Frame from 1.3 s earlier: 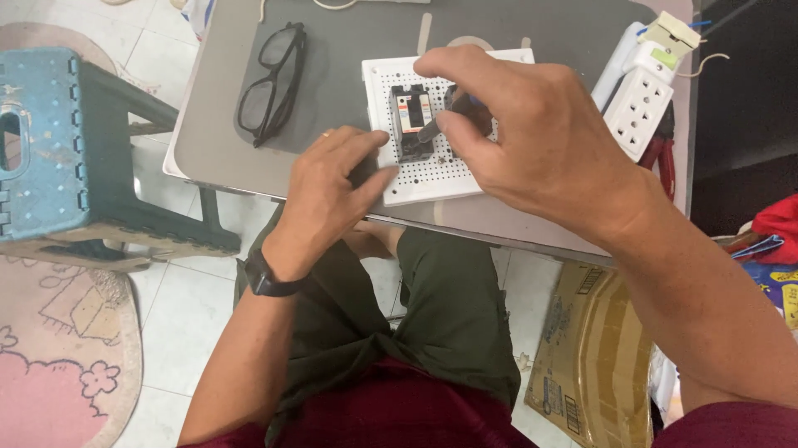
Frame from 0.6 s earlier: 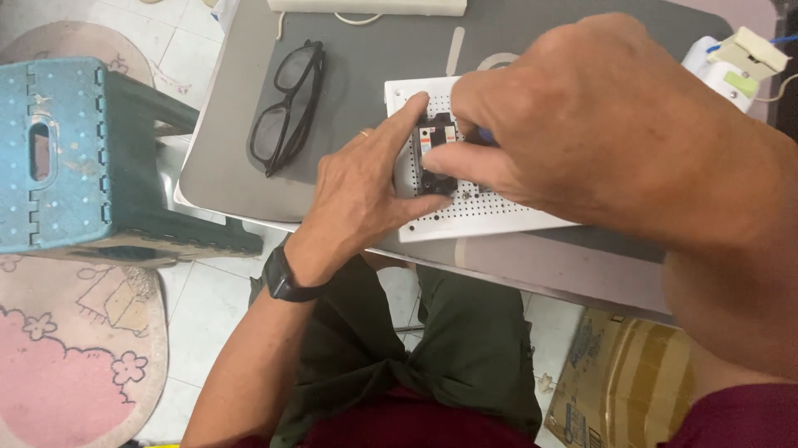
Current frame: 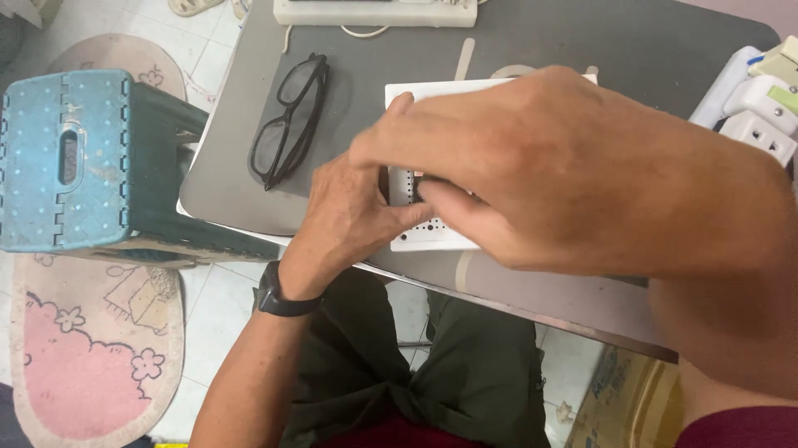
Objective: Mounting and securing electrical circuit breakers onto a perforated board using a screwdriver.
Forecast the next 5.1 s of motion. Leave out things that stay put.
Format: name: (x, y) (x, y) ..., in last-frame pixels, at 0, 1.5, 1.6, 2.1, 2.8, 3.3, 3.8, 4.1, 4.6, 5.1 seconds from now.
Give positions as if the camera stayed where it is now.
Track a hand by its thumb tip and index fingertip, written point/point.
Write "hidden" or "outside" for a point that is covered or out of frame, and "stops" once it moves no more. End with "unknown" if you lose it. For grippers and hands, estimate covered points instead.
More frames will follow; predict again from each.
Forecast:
black and blue screwdriver: hidden (464, 162) (457, 188) (423, 191) (455, 158) (442, 174) (448, 172) (451, 170) (431, 183) (450, 181)
left hand: (440, 205)/(402, 123) (441, 220)/(408, 115) (439, 221)/(414, 119) (431, 227)/(409, 113) (430, 226)/(409, 113) (432, 226)/(406, 111) (430, 226)/(406, 117) (431, 227)/(406, 117) (428, 225)/(401, 117) (425, 224)/(397, 120)
right hand: (438, 163)/(391, 167) (432, 160)/(477, 175) (439, 158)/(484, 178) (427, 179)/(404, 175) (414, 153)/(408, 154) (427, 178)/(387, 170) (405, 190)/(375, 189) (411, 164)/(416, 159) (414, 171)/(397, 161) (413, 177)/(429, 183)

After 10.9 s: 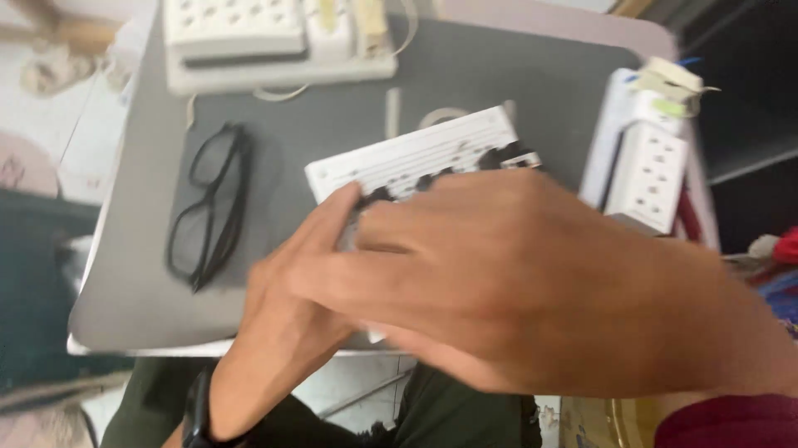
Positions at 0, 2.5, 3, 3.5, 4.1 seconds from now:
left hand: (386, 278)/(353, 184) (393, 288)/(342, 189) (394, 287)/(349, 192) (396, 289)/(349, 193) (400, 291)/(354, 191)

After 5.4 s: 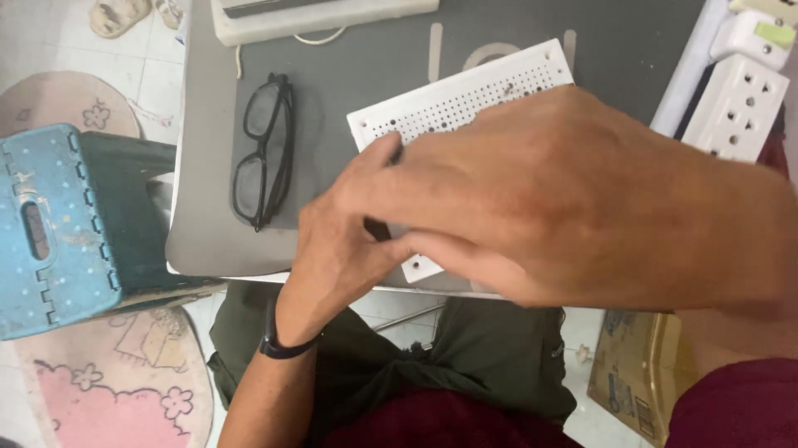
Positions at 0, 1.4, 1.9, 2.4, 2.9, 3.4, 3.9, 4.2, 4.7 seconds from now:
black and blue screwdriver: hidden (472, 215) (459, 226) (445, 239) (435, 242) (425, 246) (431, 239) (435, 235) hidden
right hand: (419, 214)/(412, 212) (426, 231)/(416, 193) (419, 229)/(381, 213) (427, 224)/(375, 212) (414, 224)/(380, 243) (435, 235)/(357, 230) (393, 249)/(351, 249) (408, 237)/(374, 209) (427, 230)/(354, 252)

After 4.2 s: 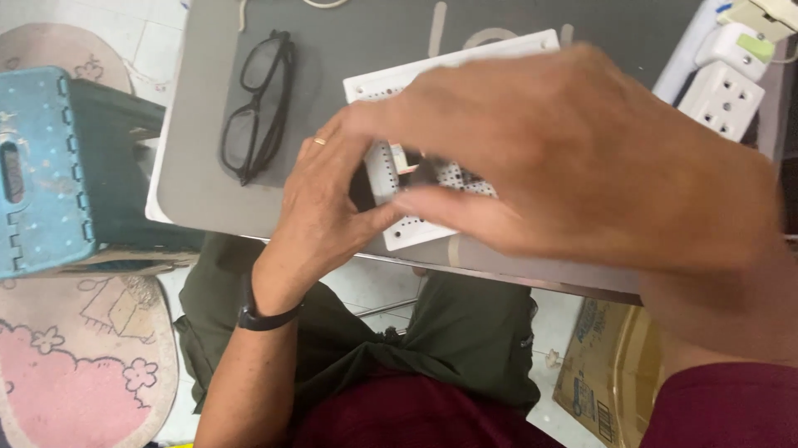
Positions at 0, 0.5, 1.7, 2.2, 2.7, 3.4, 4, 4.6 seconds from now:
right hand: (401, 171)/(372, 137) (420, 162)/(349, 173) (403, 155)/(344, 147) (424, 154)/(347, 147) (389, 149)/(344, 145) (410, 145)/(332, 145) (440, 178)/(360, 194) (418, 164)/(347, 164)

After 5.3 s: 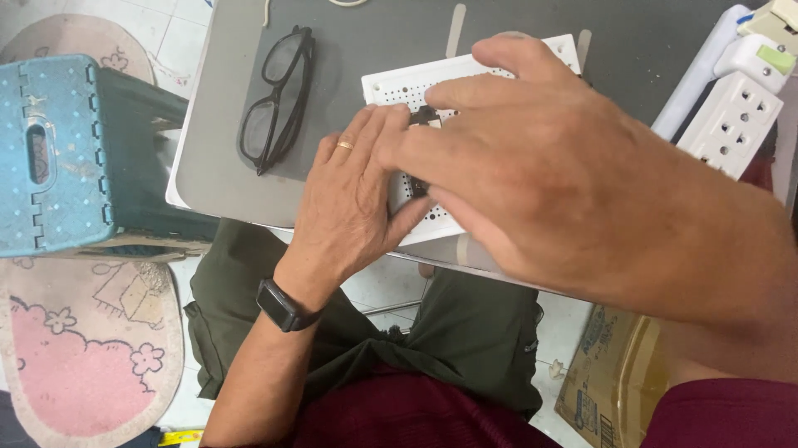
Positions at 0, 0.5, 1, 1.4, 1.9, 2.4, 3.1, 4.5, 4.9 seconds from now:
black and blue screwdriver: hidden hidden (449, 158) (451, 163) (426, 183) (455, 158) hidden (435, 168) hidden
left hand: (438, 195)/(403, 112) (439, 195)/(404, 120) (436, 196)/(403, 113) (432, 203)/(402, 125) (440, 199)/(406, 133) (438, 198)/(408, 130) (422, 200)/(395, 112) (420, 199)/(397, 123) (425, 197)/(402, 121)
right hand: (432, 146)/(429, 171) (419, 133)/(449, 152) (403, 166)/(379, 133) (405, 156)/(383, 143) (417, 175)/(380, 165) (414, 169)/(380, 147) (411, 156)/(420, 166) (421, 154)/(378, 154) (417, 151)/(392, 156)

